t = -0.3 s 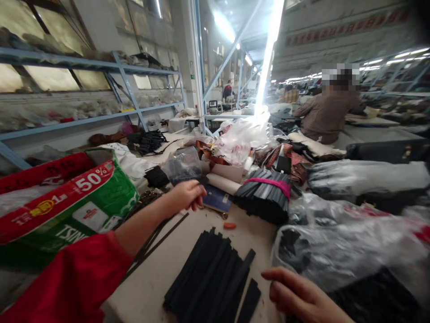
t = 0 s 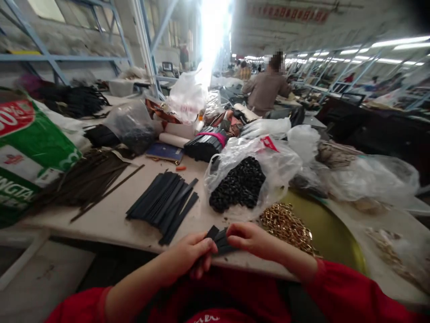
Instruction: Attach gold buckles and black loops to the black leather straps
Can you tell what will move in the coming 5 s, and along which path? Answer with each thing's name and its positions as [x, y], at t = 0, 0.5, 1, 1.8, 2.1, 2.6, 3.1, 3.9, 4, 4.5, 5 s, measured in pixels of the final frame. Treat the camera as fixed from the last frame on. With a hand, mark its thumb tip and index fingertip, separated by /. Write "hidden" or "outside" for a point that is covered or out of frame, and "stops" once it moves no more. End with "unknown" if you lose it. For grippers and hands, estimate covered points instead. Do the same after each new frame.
black leather strap: [210, 237] [219, 316] outside [237, 253] [237, 242] [246, 247] [241, 270] [236, 266] [237, 263] [239, 262] [244, 271]
gold buckle: hidden hidden hidden hidden hidden hidden [265, 223] [247, 253] [243, 256] [240, 260] [241, 271]
small black loop: hidden [242, 201] [237, 259] [238, 252] hidden hidden hidden hidden hidden hidden hidden
left hand: [214, 242]/[215, 253] [231, 280]/[237, 266] [231, 282]/[239, 284] [234, 255]/[231, 242] [238, 240]/[237, 253] [248, 251]/[247, 264] [239, 273]/[236, 289] [240, 271]/[240, 279] [242, 268]/[241, 275] [239, 263]/[237, 274] [250, 274]/[238, 286]
right hand: [229, 236]/[229, 237] [241, 207]/[240, 206] [238, 248]/[237, 256] [236, 263]/[232, 244] [267, 227]/[264, 225] [265, 221]/[265, 218] [268, 223]/[268, 225] [247, 255]/[249, 258] [244, 259]/[246, 259] [246, 260]/[246, 267] [244, 272]/[248, 276]

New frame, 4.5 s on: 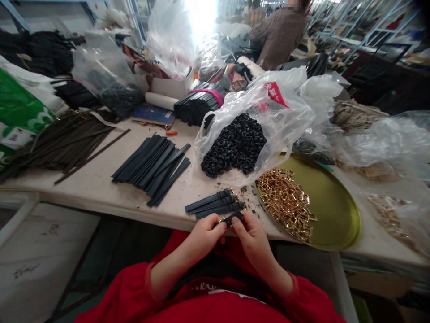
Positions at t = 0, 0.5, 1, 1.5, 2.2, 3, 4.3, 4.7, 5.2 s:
black leather strap: [226, 223] [229, 231] [213, 204] [212, 193] [218, 221] [223, 228] [196, 191] stops
black leather strap: hidden hidden hidden hidden hidden hidden [176, 169] [175, 164] [194, 219]
gold buckle: [226, 221] [226, 229] [222, 208] [219, 189] [218, 219] [237, 219] hidden hidden hidden
small black loop: hidden hidden [231, 170] [225, 187] [227, 220] [227, 227] hidden hidden hidden
left hand: [226, 224]/[223, 233] [235, 233]/[222, 243] [219, 205]/[215, 215] [214, 192]/[214, 203] [217, 226]/[219, 210] [226, 229]/[224, 228] [183, 177]/[182, 176] [171, 172]/[174, 172] [200, 200]/[203, 197]
right hand: [233, 220]/[232, 227] [228, 231]/[233, 235] [232, 174]/[229, 174] [227, 181]/[228, 189] [234, 213]/[225, 218] [231, 221]/[235, 225] [216, 185]/[215, 190] [223, 178]/[221, 177] [216, 175]/[218, 174]

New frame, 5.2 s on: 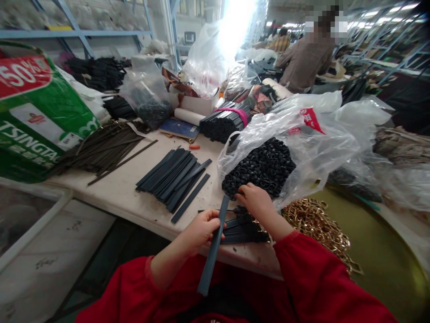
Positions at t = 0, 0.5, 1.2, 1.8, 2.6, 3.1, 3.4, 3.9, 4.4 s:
black leather strap: [214, 245] [216, 251] [224, 240] [209, 214] [244, 248] [248, 254] [248, 261] [259, 264] [263, 260]
small black loop: [237, 195] [252, 201] [259, 233] [242, 260] [264, 250] [254, 248] [253, 257] [263, 259] [268, 257]
left hand: [221, 223]/[225, 220] [228, 232]/[233, 222] [227, 223]/[227, 209] [208, 201]/[200, 190] [246, 257]/[246, 270] [249, 260]/[251, 275] [249, 268]/[247, 287] [259, 274]/[258, 293] [262, 267]/[262, 283]
right hand: [238, 195]/[240, 195] [252, 202]/[254, 203] [258, 238]/[265, 239] [241, 266]/[240, 253] [264, 258]/[258, 241] [261, 249]/[255, 234] [260, 259]/[249, 244] [270, 255]/[261, 251] [277, 259]/[274, 252]

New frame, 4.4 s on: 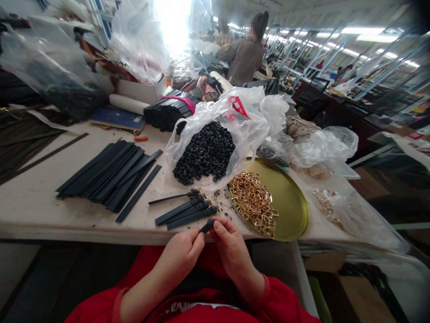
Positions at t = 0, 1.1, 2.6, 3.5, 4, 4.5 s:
black leather strap: [206, 228] [216, 228] [207, 217] [202, 231] [203, 230] [203, 238]
gold buckle: hidden hidden [215, 218] [211, 220] [203, 232] [202, 237]
left hand: [205, 234]/[207, 247] [210, 233]/[212, 227] [200, 222]/[200, 227] [204, 235]/[204, 242] [204, 234]/[201, 244] [206, 243]/[200, 255]
right hand: [215, 223]/[214, 219] [221, 232]/[213, 230] [220, 204]/[209, 204] [217, 219]/[220, 219] [211, 227]/[209, 233] [208, 237]/[212, 240]

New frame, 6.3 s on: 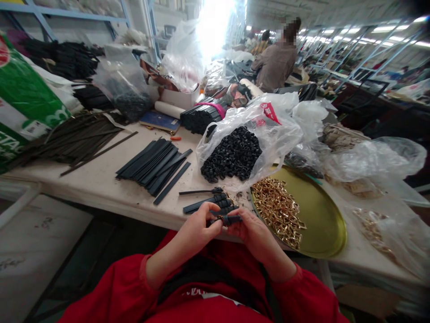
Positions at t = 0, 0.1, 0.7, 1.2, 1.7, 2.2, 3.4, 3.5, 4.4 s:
black leather strap: [218, 220] [217, 222] [224, 219] [226, 224] [224, 241] [224, 240] [218, 212] stops
black leather strap: [172, 183] [172, 183] [172, 183] [172, 183] [172, 183] [172, 183] [172, 183] [172, 183] [191, 213]
gold buckle: [220, 219] [221, 221] [238, 212] [240, 221] [236, 233] [239, 236] [231, 213] [231, 209] [238, 204]
small black loop: [232, 220] [228, 222] [227, 219] [229, 226] [225, 241] [226, 239] hidden hidden hidden
left hand: [220, 222]/[219, 213] [220, 223]/[218, 214] [227, 223]/[226, 222] [231, 229]/[228, 226] [224, 243]/[231, 233] [227, 247]/[220, 255] [219, 218]/[215, 228] [221, 214]/[216, 223] [205, 189]/[198, 191]
right hand: [238, 212]/[230, 219] [234, 217]/[228, 218] [230, 214]/[233, 212] [231, 217]/[230, 221] [229, 232]/[227, 238] [231, 232]/[230, 235] [226, 213]/[222, 213] [224, 210]/[221, 210] [231, 176]/[230, 177]

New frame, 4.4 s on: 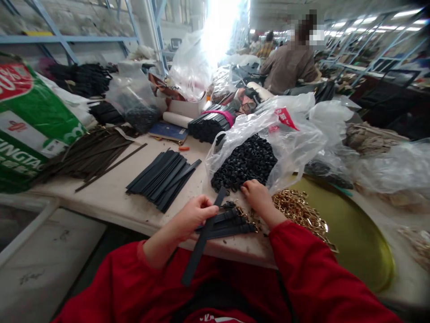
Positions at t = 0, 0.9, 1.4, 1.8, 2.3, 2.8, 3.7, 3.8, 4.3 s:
black leather strap: [204, 236] [236, 245] [236, 266] [232, 252] [246, 254] [244, 237] [233, 232] [230, 233] [233, 237]
gold buckle: hidden hidden hidden hidden hidden [279, 208] [243, 240] [239, 241] [242, 246]
small black loop: [243, 188] [248, 236] [244, 263] [242, 257] [253, 245] hidden hidden hidden hidden
left hand: [218, 208]/[210, 210] [234, 248]/[230, 255] [232, 275]/[229, 279] [236, 252]/[235, 249] [248, 269]/[245, 266] [252, 243]/[246, 252] [242, 242]/[238, 243] [238, 242]/[235, 243] [238, 246]/[235, 250]
right hand: [244, 187]/[244, 188] [248, 242]/[246, 235] [245, 266]/[247, 261] [237, 267]/[239, 270] [251, 239]/[251, 239] [283, 208]/[287, 210] [243, 249]/[245, 246] [241, 258]/[238, 240] [242, 253]/[241, 245]

